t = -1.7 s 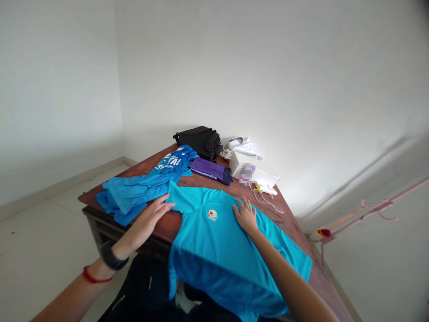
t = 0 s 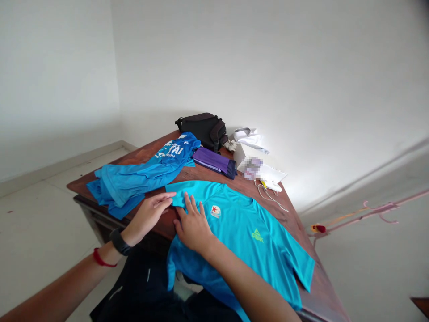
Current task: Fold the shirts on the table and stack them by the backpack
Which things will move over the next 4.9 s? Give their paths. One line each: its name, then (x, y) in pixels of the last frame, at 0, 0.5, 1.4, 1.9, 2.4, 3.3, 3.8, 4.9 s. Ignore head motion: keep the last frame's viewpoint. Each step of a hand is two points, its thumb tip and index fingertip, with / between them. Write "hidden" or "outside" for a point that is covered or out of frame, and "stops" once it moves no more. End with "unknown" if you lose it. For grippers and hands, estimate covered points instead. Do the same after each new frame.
left hand: (175, 199)/(176, 196) (169, 190)/(174, 186) (203, 195)/(212, 178) (210, 219)/(217, 203) (185, 210)/(189, 204) (183, 215)/(192, 212) (191, 209)/(191, 207) (189, 213)/(203, 189)
right hand: (175, 223)/(174, 205) (176, 220)/(176, 202) (216, 192)/(214, 191) (210, 188)/(212, 187) (211, 190)/(212, 190) (194, 182)/(199, 183) (196, 182)/(198, 184) (197, 212)/(204, 193)

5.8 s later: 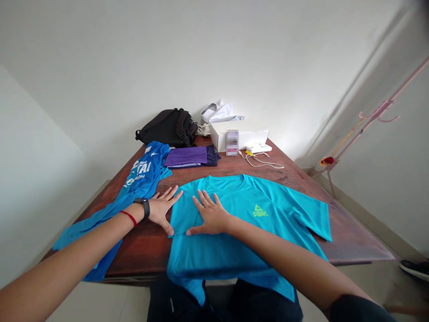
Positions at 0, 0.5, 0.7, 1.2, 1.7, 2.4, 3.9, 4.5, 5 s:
left hand: (173, 233)/(183, 193) (197, 208)/(194, 180) (205, 208)/(202, 191) (207, 212)/(205, 194) (204, 209)/(201, 189) unknown

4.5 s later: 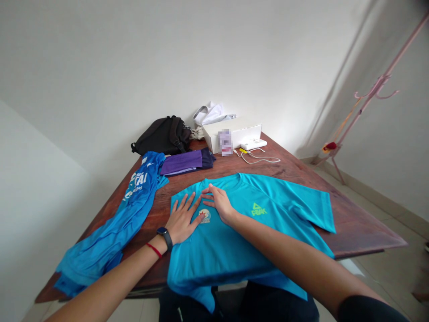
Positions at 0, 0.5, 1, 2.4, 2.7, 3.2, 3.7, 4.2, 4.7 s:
left hand: (204, 215)/(202, 197) (203, 216)/(202, 197) (204, 216)/(202, 198) (203, 216)/(202, 197) (203, 216)/(202, 198) (204, 216)/(202, 198) (195, 208)/(197, 195) (189, 190)/(183, 189) (184, 191)/(176, 195)
right hand: (208, 183)/(204, 192) (210, 182)/(205, 191) (209, 184)/(205, 192) (210, 182)/(206, 191) (210, 182)/(206, 192) (208, 184)/(205, 193) (198, 210)/(196, 198) (198, 214)/(197, 198) unknown

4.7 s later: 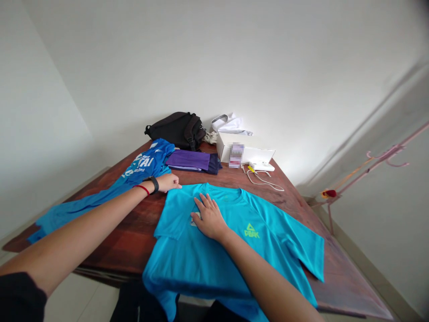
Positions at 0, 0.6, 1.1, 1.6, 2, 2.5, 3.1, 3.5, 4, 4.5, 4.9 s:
left hand: (184, 188)/(175, 189) (193, 212)/(200, 197) (188, 211)/(192, 195) (167, 225)/(179, 195) (157, 236)/(176, 199) (172, 225)/(175, 195) (163, 235)/(158, 206) (162, 236)/(157, 209) (155, 239)/(160, 209) (156, 241)/(175, 222) (165, 249)/(177, 228)

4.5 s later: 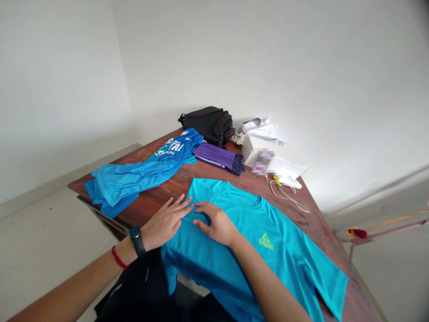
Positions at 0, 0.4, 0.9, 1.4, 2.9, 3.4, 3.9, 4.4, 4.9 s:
left hand: (177, 218)/(196, 206) (184, 227)/(197, 213) (193, 204)/(203, 186) (190, 213)/(203, 188) (191, 209)/(203, 186) (190, 211)/(202, 188) (188, 211)/(200, 185) (186, 213)/(200, 186) unknown
right hand: (195, 223)/(194, 213) (203, 210)/(202, 205) (205, 208)/(208, 198) (208, 204)/(211, 194) (216, 195)/(213, 191) (216, 196)/(212, 193) (215, 199)/(213, 194) stops

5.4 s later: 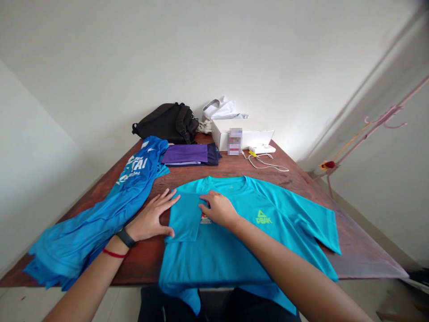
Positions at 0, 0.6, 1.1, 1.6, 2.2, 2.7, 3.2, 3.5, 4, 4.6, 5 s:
left hand: (175, 237)/(182, 196) (176, 240)/(182, 197) (176, 241)/(182, 198) (176, 240)/(181, 198) (174, 243)/(181, 197) (173, 246)/(182, 198) (175, 241)/(181, 197) (190, 191)/(188, 179) (189, 185)/(181, 189) (185, 181)/(181, 183) (210, 196)/(215, 186)
right hand: (201, 205)/(199, 200) (200, 205)/(199, 199) (187, 234)/(184, 206) (181, 245)/(182, 205) (181, 235)/(186, 204) (183, 238)/(187, 203) unknown

